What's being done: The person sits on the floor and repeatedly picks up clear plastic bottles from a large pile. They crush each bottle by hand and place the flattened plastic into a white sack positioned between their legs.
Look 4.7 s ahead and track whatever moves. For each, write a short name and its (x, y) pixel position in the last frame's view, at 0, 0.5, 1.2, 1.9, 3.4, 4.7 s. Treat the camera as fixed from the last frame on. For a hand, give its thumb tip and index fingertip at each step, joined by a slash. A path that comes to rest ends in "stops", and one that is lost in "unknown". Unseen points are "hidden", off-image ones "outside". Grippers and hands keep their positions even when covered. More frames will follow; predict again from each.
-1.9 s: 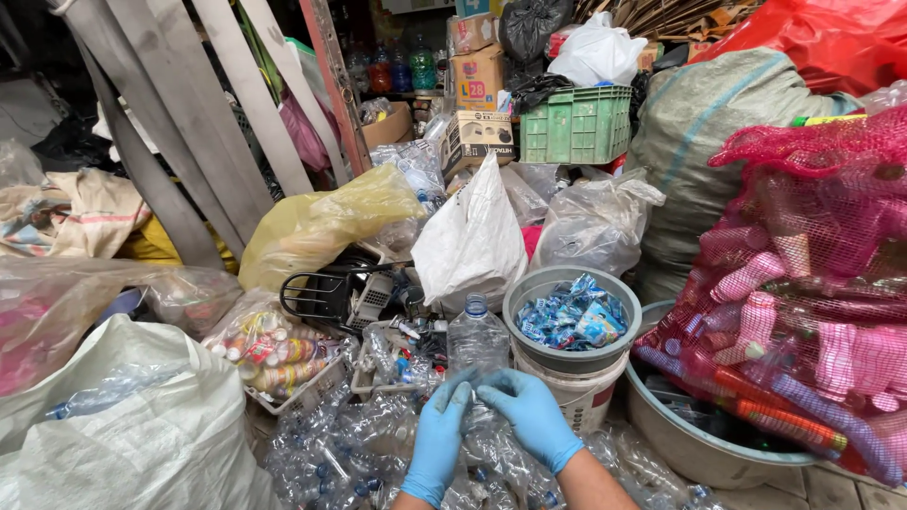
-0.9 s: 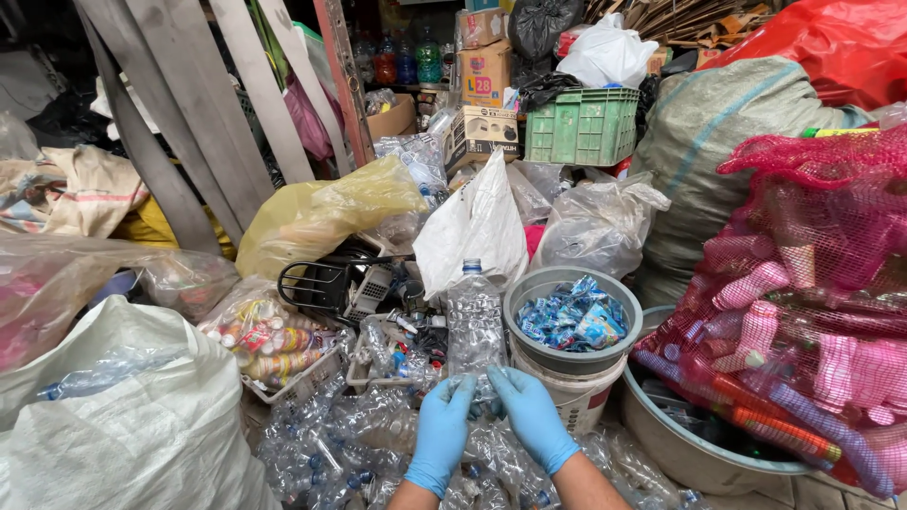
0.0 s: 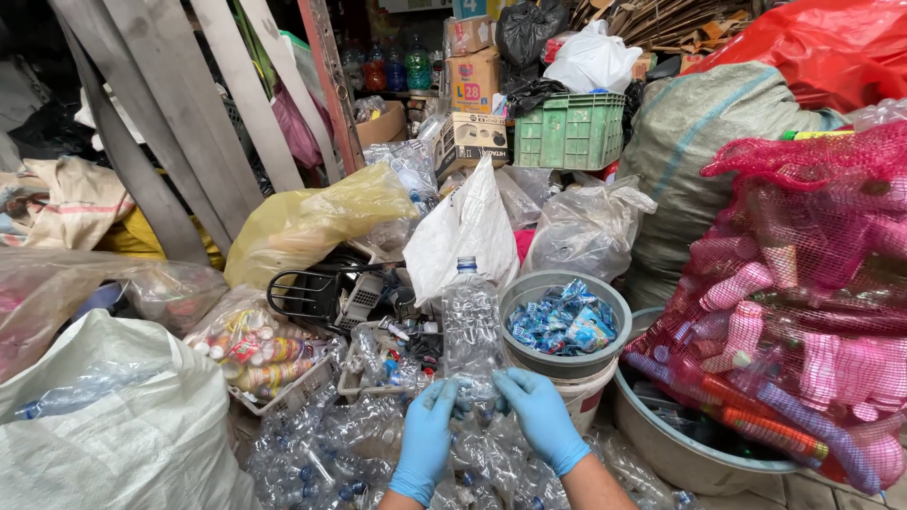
clear plastic bottle with blue neck ring: (472, 334) (465, 335) (458, 346) (469, 348) (465, 340) (425, 384)
left hand: (451, 378)/(455, 394) (449, 378)/(458, 374) (454, 380)/(460, 374) (470, 389)/(476, 390) (460, 390)/(470, 387) (423, 376)/(458, 374)
right hand: (492, 373)/(502, 402) (491, 375)/(506, 401) (477, 381)/(490, 415) (470, 400)/(476, 421) (474, 389)/(467, 400) (474, 398)/(422, 426)

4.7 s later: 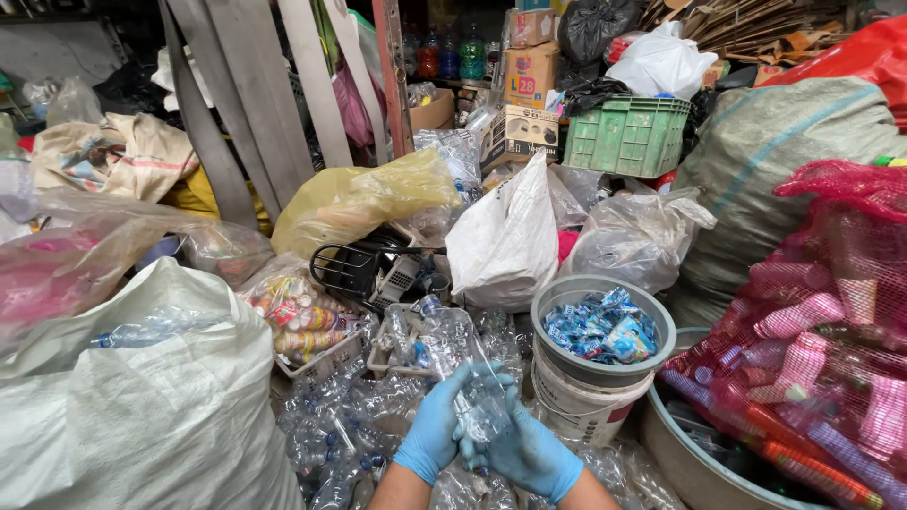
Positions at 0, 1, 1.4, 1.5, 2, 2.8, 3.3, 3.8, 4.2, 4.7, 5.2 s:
clear plastic bottle with blue neck ring: (465, 368) (500, 353) (490, 355) (493, 355) (505, 356) (483, 351) (493, 348) (499, 350) (485, 359) (451, 395) (446, 409)
left hand: (464, 360)/(498, 364) (527, 425)/(518, 382) (528, 405)/(527, 383) (531, 403)/(530, 381) (540, 417)/(531, 392) (501, 374)/(508, 367) (519, 400)/(535, 394) (525, 396)/(535, 394) (499, 373)/(502, 358) (432, 348)/(438, 356) (398, 344)/(424, 349)
right hand: (513, 389)/(458, 409) (479, 404)/(480, 402) (488, 406)/(479, 396) (490, 405)/(481, 394) (506, 411)/(491, 402) (486, 414)/(485, 420) (489, 404)/(487, 444) (495, 409)/(488, 426) (491, 416)/(500, 440) (468, 455)/(502, 462) (471, 476)/(505, 488)

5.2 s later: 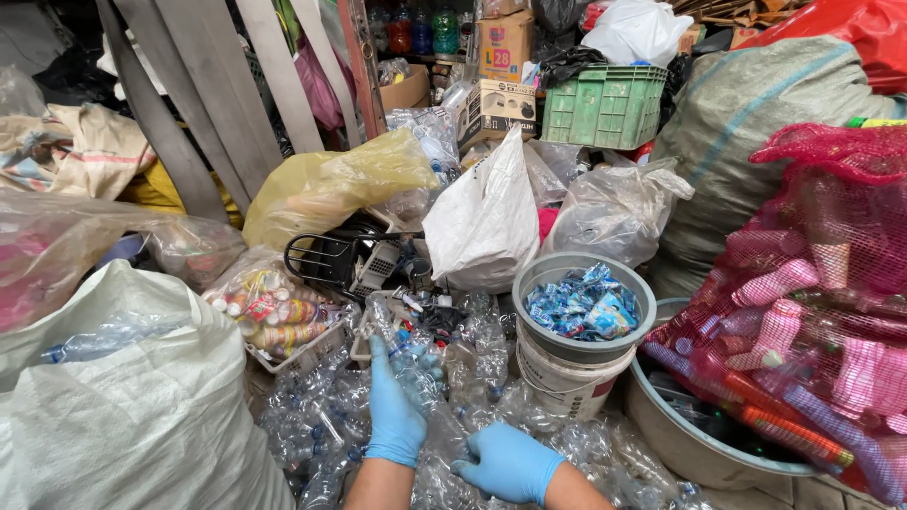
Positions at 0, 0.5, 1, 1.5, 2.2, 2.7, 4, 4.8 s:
clear plastic bottle with blue neck ring: (427, 401) (439, 385) (437, 390) (424, 412) (413, 410) (430, 405) (483, 410) (481, 411)
left hand: (372, 339)/(401, 341) (405, 359)/(406, 334) (415, 344)/(411, 333) (357, 344)/(383, 345) (345, 365)/(388, 383) (413, 357)/(437, 380) (504, 403)/(498, 383) (487, 421)/(501, 383)
right hand: (456, 465)/(490, 474) (439, 455)/(471, 472) (437, 464)/(470, 487) (449, 458)/(471, 467) (434, 441)/(435, 409) (432, 466)/(429, 464) (473, 424)/(460, 419) (482, 408)/(480, 419)

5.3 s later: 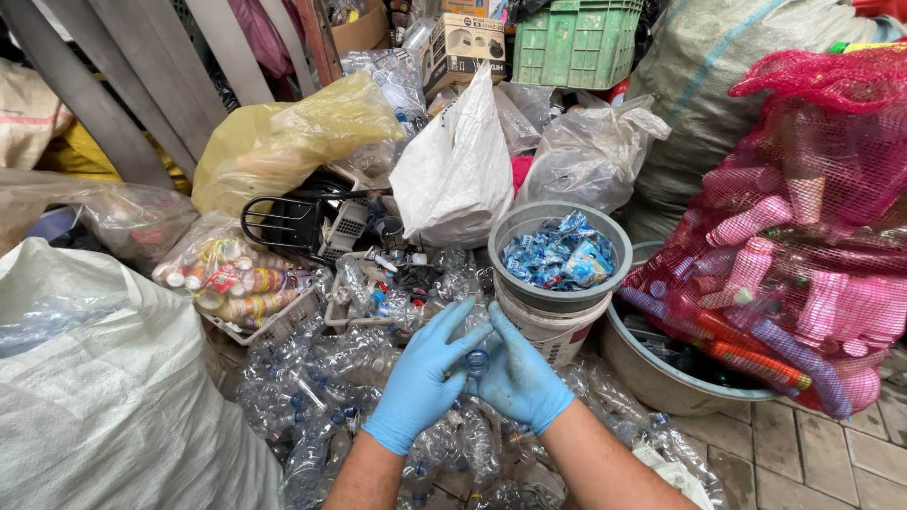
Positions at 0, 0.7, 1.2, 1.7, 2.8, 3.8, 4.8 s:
clear plastic bottle with blue neck ring: (476, 354) (494, 333) (507, 341) (456, 350) (454, 341) (448, 335) (443, 331)
left hand: (454, 373)/(492, 323) (502, 364)/(482, 305) (511, 370)/(501, 317) (442, 331)/(455, 332) (450, 333)/(456, 323) (436, 317)/(461, 317) (433, 311)/(453, 312)
right hand: (491, 305)/(453, 316) (516, 297)/(484, 305) (516, 293)/(504, 323) (466, 322)/(446, 333) (467, 320)/(453, 344) (457, 330)/(451, 334) (453, 327)/(454, 350)

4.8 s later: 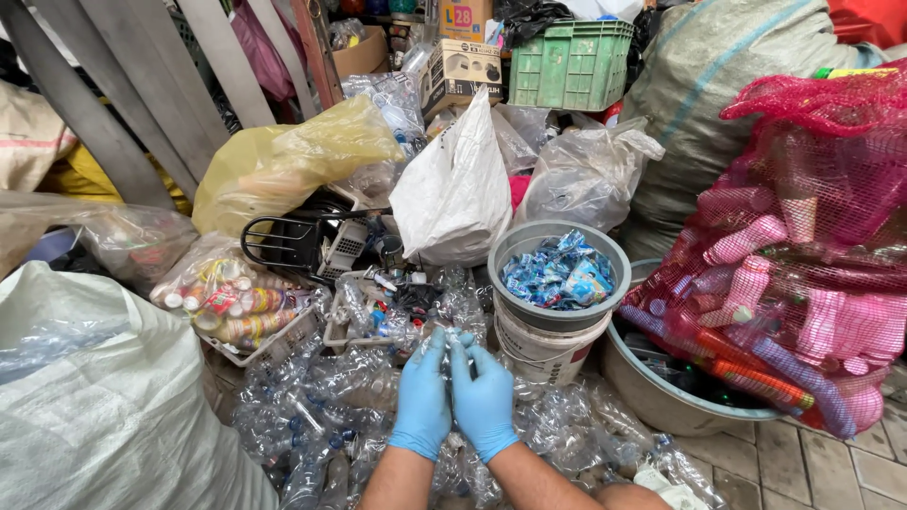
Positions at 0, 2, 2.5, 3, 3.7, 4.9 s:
clear plastic bottle with blue neck ring: (448, 351) outside outside hidden hidden hidden
right hand: (458, 347)/(459, 370) outside outside outside (543, 359)/(543, 364) (461, 406)/(477, 411)

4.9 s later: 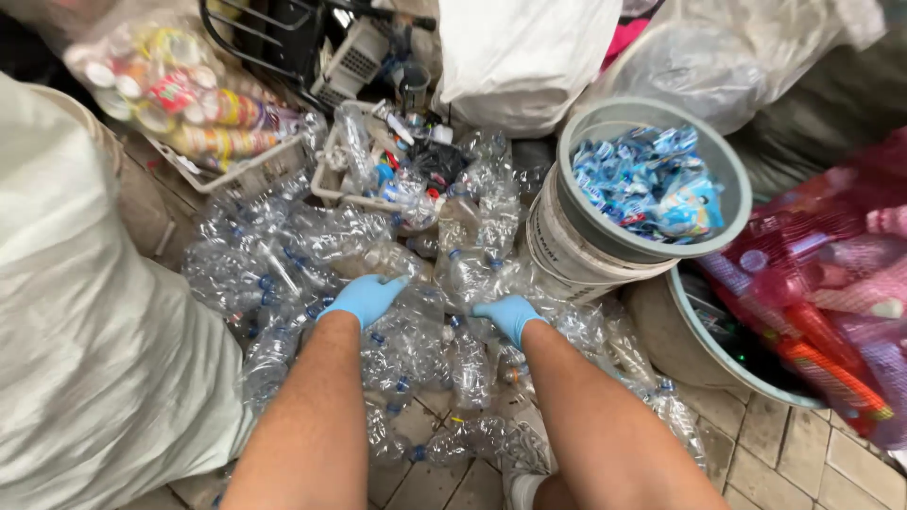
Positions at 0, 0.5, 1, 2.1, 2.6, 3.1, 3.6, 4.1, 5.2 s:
clear plastic bottle with blue neck ring: (475, 282) (462, 347) (461, 346) (492, 207) (541, 202) (533, 211) (519, 209) (526, 210) (441, 259)
left hand: (408, 278)/(391, 281) (433, 259)/(427, 266) (478, 269)/(446, 311) (483, 258)/(485, 252) (505, 287)/(515, 266) (527, 296)/(526, 278) (514, 295)/(538, 282) (527, 304)/(535, 288) (455, 252)/(489, 218)
right hand: (469, 314)/(484, 321) (450, 423)/(483, 356) (457, 418)/(466, 392) (508, 291)/(494, 305) (523, 287)/(514, 284) (561, 273)/(521, 281) (513, 305)/(513, 292) (536, 285)/(517, 300) (472, 339)/(472, 349)

